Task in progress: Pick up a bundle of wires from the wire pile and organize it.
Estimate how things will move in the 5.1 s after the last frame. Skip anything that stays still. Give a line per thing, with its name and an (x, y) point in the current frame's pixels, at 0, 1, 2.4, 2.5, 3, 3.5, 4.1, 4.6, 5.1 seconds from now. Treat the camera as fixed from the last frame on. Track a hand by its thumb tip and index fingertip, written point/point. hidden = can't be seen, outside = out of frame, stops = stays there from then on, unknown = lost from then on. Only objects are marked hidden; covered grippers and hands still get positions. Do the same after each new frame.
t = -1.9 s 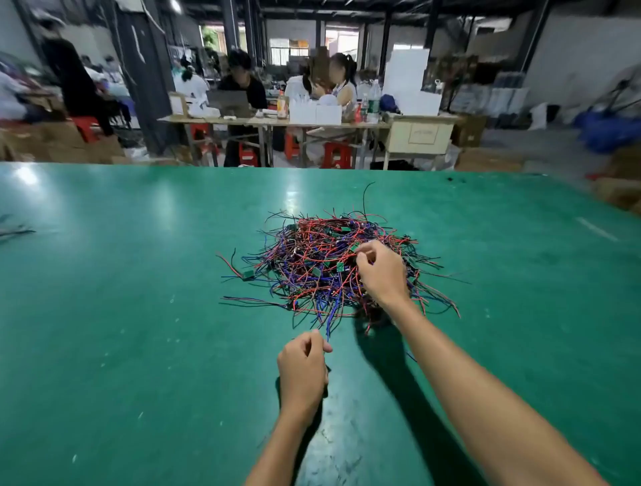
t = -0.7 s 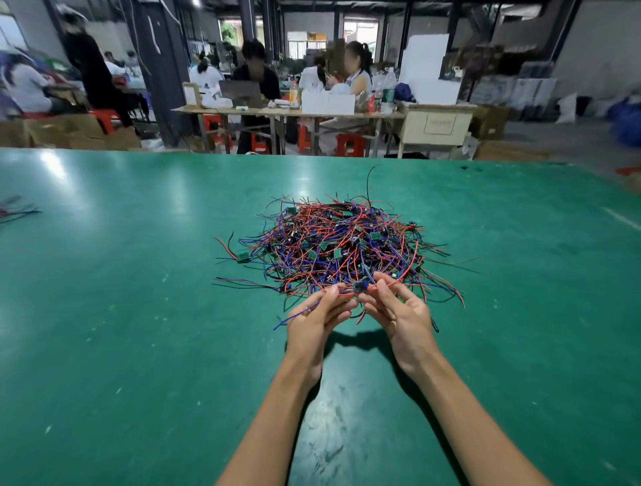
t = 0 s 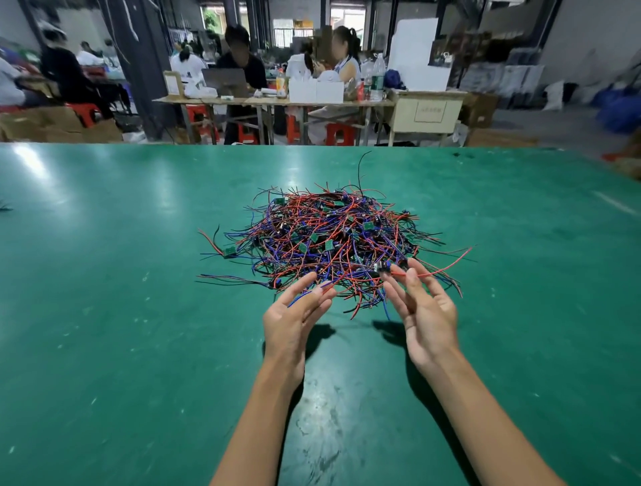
small circuit board with colored wires: (381, 269) (288, 286) (164, 296) stops
small circuit board with colored wires: hidden hidden (308, 276) (318, 277) (338, 286) (327, 296) (348, 305) (331, 334) (332, 336)
left hand: (321, 290)/(315, 276) (304, 283)/(309, 270) (271, 281)/(273, 287) (281, 287)/(282, 293) (302, 292)/(304, 300) (321, 307)/(330, 291) (332, 358)/(346, 308) (334, 321)/(346, 318) (334, 322)/(345, 321)
right hand: (407, 272)/(406, 263) (340, 334)/(315, 314) (317, 290)/(304, 283) (341, 276)/(322, 270) (353, 283)/(350, 270) (347, 290)/(342, 283) (359, 288)/(356, 270) (343, 298)/(334, 299) (337, 303)/(318, 307)

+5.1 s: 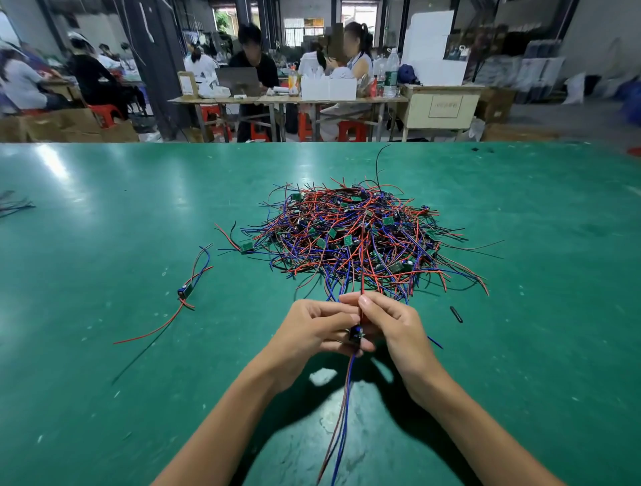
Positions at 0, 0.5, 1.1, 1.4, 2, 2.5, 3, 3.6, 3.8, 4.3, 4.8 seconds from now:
small circuit board with colored wires: (356, 333) (352, 336) (361, 364) (336, 317) (362, 282) (362, 318) (345, 327) (369, 345) (381, 331) (379, 296) (364, 316)
left hand: (358, 318)/(369, 318) (360, 317)/(367, 323) (374, 348)/(376, 361) (346, 299)/(357, 300) (350, 289)/(344, 276) (364, 308)/(373, 298) (356, 306)/(367, 307) (380, 332)/(385, 345) (374, 330)/(389, 326) (311, 292)/(316, 304) (354, 307)/(361, 301)
right hand: (360, 299)/(341, 303) (361, 303)/(341, 308) (395, 293)/(385, 294) (389, 279)/(361, 285) (375, 275)/(366, 288) (369, 292)/(366, 301) (358, 300)/(338, 300) (433, 276)/(412, 278) (452, 260)/(432, 261) (454, 278)/(442, 267) (430, 258)/(418, 255)

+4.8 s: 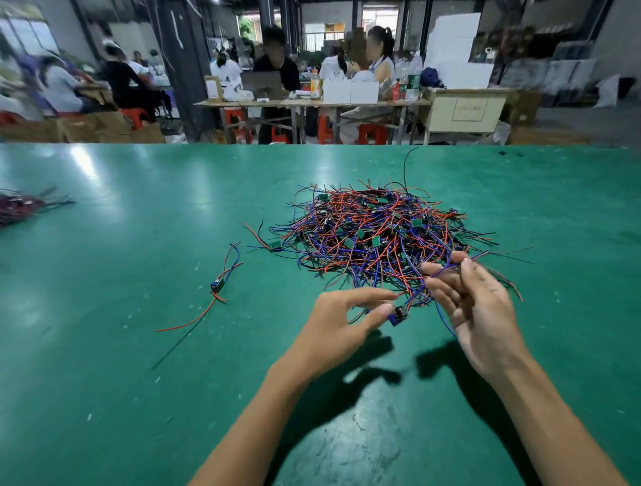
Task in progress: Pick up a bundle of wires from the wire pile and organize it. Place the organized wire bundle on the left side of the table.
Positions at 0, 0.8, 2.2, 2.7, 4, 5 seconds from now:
small circuit board with colored wires: (398, 316) (211, 261) (208, 290) stops
small circuit board with colored wires: hidden hidden (433, 276) (428, 286) (575, 280) (575, 280)
left hand: (388, 306)/(394, 301) (210, 274)/(203, 265) (383, 298)/(381, 286) (353, 294)/(356, 285) (342, 307)/(354, 300) (418, 278)/(426, 256)
right hand: (466, 260)/(453, 257) (432, 283)/(406, 268) (441, 266)/(429, 260) (438, 283)/(429, 268) (484, 266)/(491, 261) (549, 245)/(534, 231)

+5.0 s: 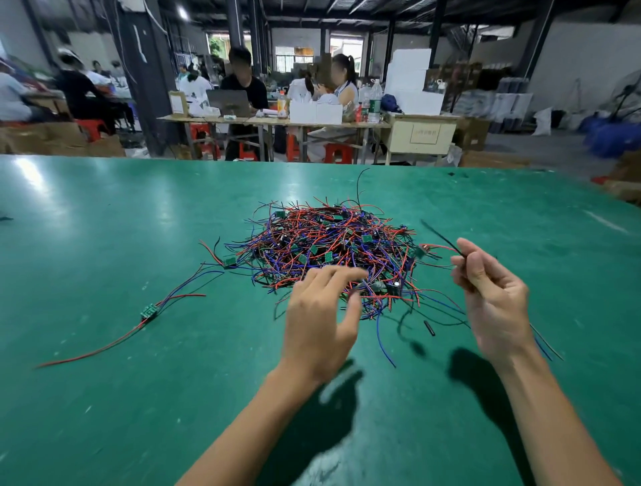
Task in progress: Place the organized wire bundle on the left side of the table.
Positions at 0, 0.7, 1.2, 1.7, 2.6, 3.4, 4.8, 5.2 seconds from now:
small circuit board with colored wires: (419, 252) (362, 297) (346, 299) (282, 282) (149, 302) stops
small circuit board with colored wires: (229, 262) (229, 262) (229, 262) (229, 262) (229, 262) (326, 282) (374, 293) (375, 296)
left hand: (356, 291)/(364, 270) (356, 308)/(371, 295) (357, 302)/(367, 296) (286, 263)/(293, 265) (219, 256)/(207, 245) (323, 287)/(319, 276) (309, 315)/(316, 302) (324, 321)/(316, 313)
right hand: (470, 258)/(457, 246) (406, 281)/(401, 265) (384, 295)/(385, 279) (357, 310)/(350, 309) (353, 322)/(344, 321) (350, 309)/(342, 300) (387, 289)/(390, 290) (389, 287)/(392, 288)

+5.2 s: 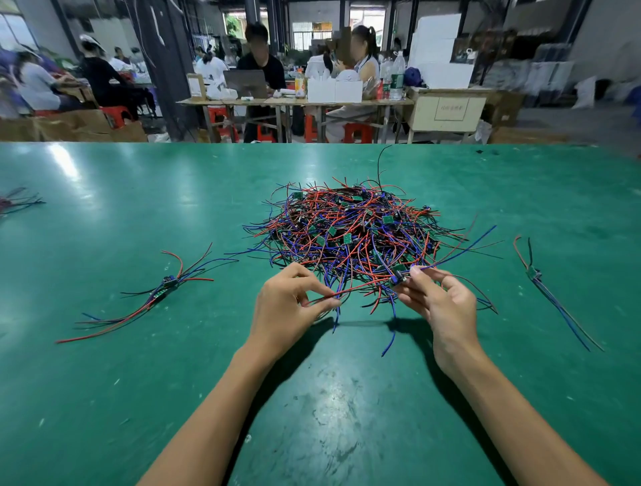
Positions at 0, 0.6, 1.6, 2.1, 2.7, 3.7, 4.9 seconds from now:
small circuit board with colored wires: (397, 279) (355, 320) (360, 316) (359, 320) (359, 335) (338, 277) (375, 326)
left hand: (342, 302)/(334, 295) (376, 302)/(381, 301) (366, 297)/(374, 303) (369, 304)/(378, 307) (374, 317)/(377, 324) (334, 270)/(347, 279) (378, 311)/(388, 313)
right hand: (412, 269)/(415, 271) (376, 291)/(374, 297) (373, 290)/(372, 286) (370, 289)/(360, 289) (391, 283)/(376, 286) (350, 287)/(348, 286) (373, 291)/(374, 302)

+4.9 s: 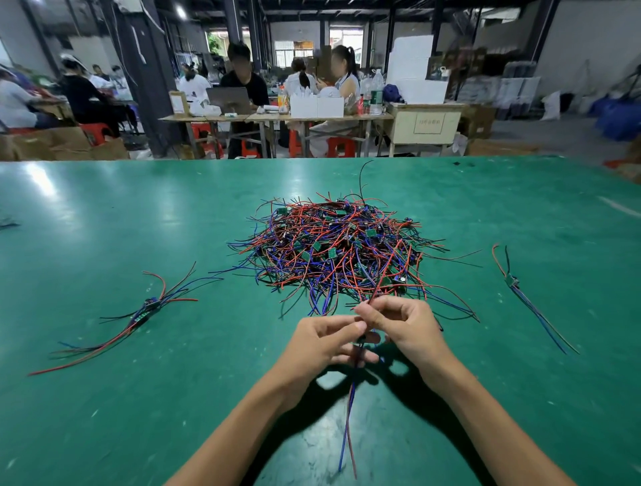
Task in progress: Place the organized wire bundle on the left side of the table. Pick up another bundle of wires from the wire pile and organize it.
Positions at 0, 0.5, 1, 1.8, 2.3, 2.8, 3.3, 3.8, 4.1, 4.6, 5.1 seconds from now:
small circuit board with colored wires: (361, 341) (343, 346) (358, 364) (346, 341) (365, 313) (365, 306) (365, 299) (401, 288) (450, 274) (516, 258) (509, 288)
left hand: (363, 325)/(373, 327) (355, 323)/(362, 341) (378, 349)/(379, 366) (357, 321)/(369, 327) (349, 328)/(353, 314) (342, 320)/(348, 314) (344, 310)/(346, 297) (350, 314)/(349, 302) (335, 305)/(335, 297) (325, 307)/(329, 303) (321, 307)/(328, 303)
right hand: (357, 306)/(358, 317) (353, 308)/(337, 312) (389, 293)/(369, 297) (372, 293)/(360, 290) (388, 288)/(380, 286) (391, 290)/(384, 277) (394, 281)/(390, 275) (435, 269)/(434, 272) (482, 276)/(481, 279) (506, 233)/(503, 241) (422, 261)/(434, 258)

